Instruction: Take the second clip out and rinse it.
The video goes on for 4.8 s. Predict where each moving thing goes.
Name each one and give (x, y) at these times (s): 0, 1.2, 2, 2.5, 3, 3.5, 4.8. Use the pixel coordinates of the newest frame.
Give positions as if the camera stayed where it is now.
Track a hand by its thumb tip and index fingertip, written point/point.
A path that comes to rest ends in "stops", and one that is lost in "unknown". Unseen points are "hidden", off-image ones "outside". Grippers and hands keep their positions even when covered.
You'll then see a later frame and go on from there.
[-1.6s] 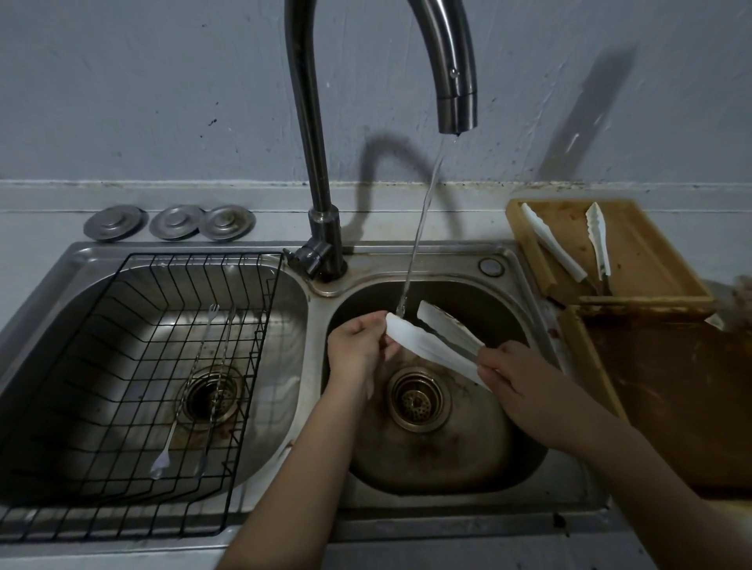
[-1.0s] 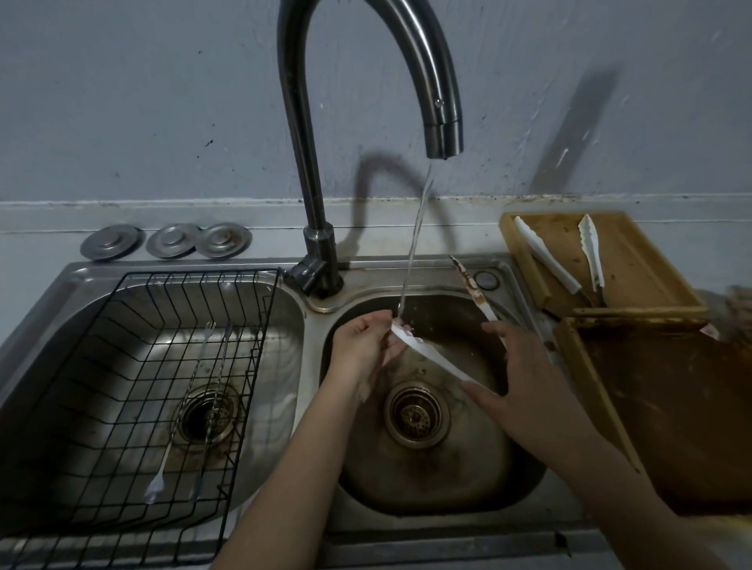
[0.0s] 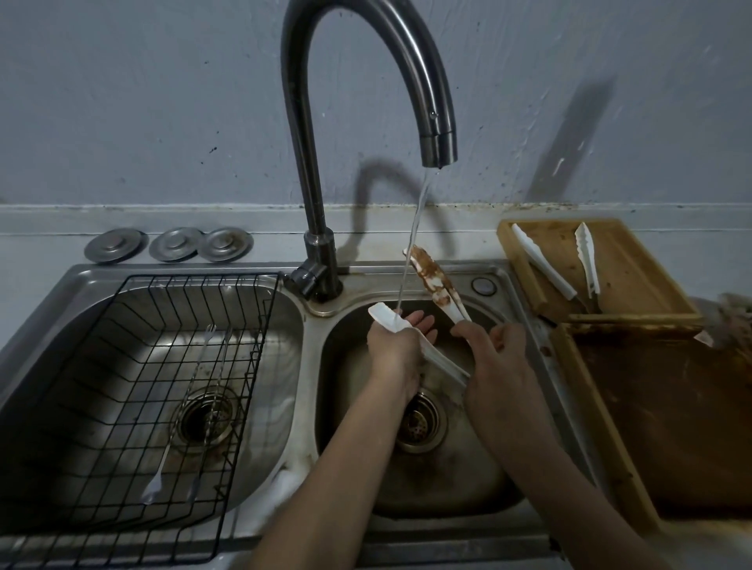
white-tipped metal tongs: (454, 343) (435, 363) (416, 346) (416, 333) (427, 346) (453, 372) (461, 341)
left hand: (421, 331)/(400, 311) (387, 338)/(404, 346) (419, 347)/(424, 349) (395, 320)/(412, 329) (390, 315)/(417, 347) (407, 348)/(438, 389) (390, 325)/(409, 344)
right hand: (468, 366)/(455, 324) (447, 353)/(446, 322) (405, 352)/(403, 325) (414, 325)/(416, 320) (439, 339)/(437, 325) (459, 377)/(456, 375) (453, 376)/(445, 350)

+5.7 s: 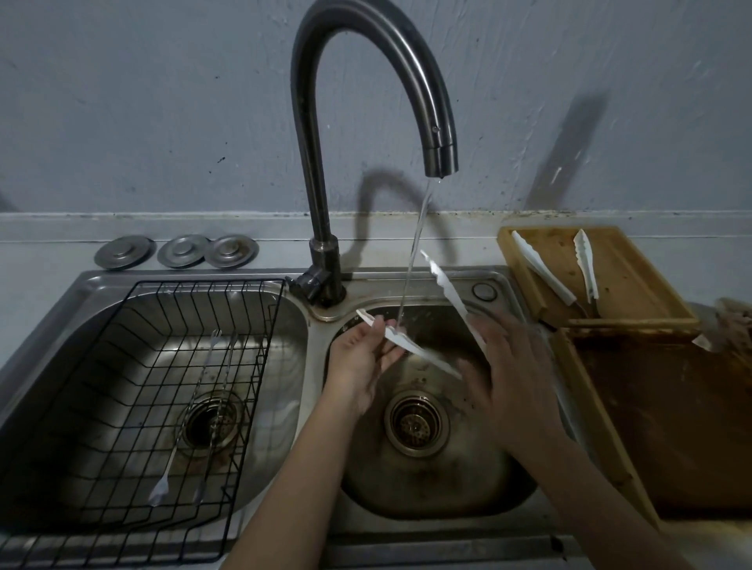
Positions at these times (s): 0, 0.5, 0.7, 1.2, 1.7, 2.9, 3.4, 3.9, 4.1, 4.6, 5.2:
white-tipped metal tongs: (461, 349) (464, 363) (469, 365) (466, 356) (464, 355) (408, 313) (403, 292) (424, 308) (422, 314) (426, 327) (408, 338)
left hand: (382, 321)/(393, 323) (403, 348)/(396, 327) (388, 343)/(402, 343) (386, 321)/(393, 307) (380, 300)/(405, 293) (389, 339)/(416, 327) (390, 319)/(395, 309) (354, 317)/(355, 306) (352, 318)/(341, 305) (397, 278)/(415, 279) (303, 284)/(292, 276)
right hand: (462, 357)/(467, 319) (470, 372)/(480, 381) (478, 377)/(486, 384) (474, 369)/(485, 382) (471, 359)/(477, 376) (393, 280)/(401, 271) (401, 244)/(404, 250) (411, 307)/(452, 286) (418, 337)/(460, 319) (438, 306)/(435, 359) (423, 318)/(397, 368)

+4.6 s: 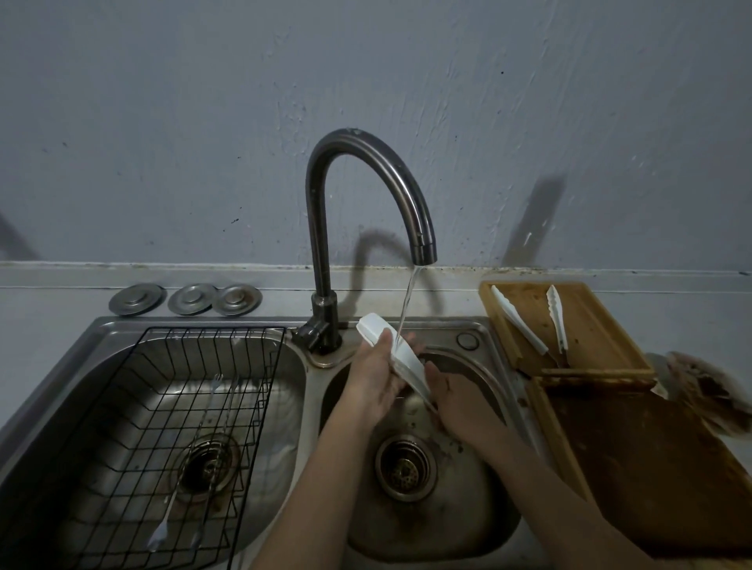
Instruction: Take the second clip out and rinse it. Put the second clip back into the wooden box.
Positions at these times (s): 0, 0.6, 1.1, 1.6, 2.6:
white-tipped metal tongs: (414, 376) (398, 387) (420, 337) (442, 434) (551, 326)
left hand: (389, 331)/(404, 333) (305, 334)/(296, 327) (316, 328)/(300, 319) (313, 330)/(299, 319) (505, 359)/(524, 331)
right hand: (424, 359)/(421, 406) (411, 368)/(389, 413) (424, 341)/(412, 346) (427, 415)/(440, 429) (544, 323)/(566, 317)

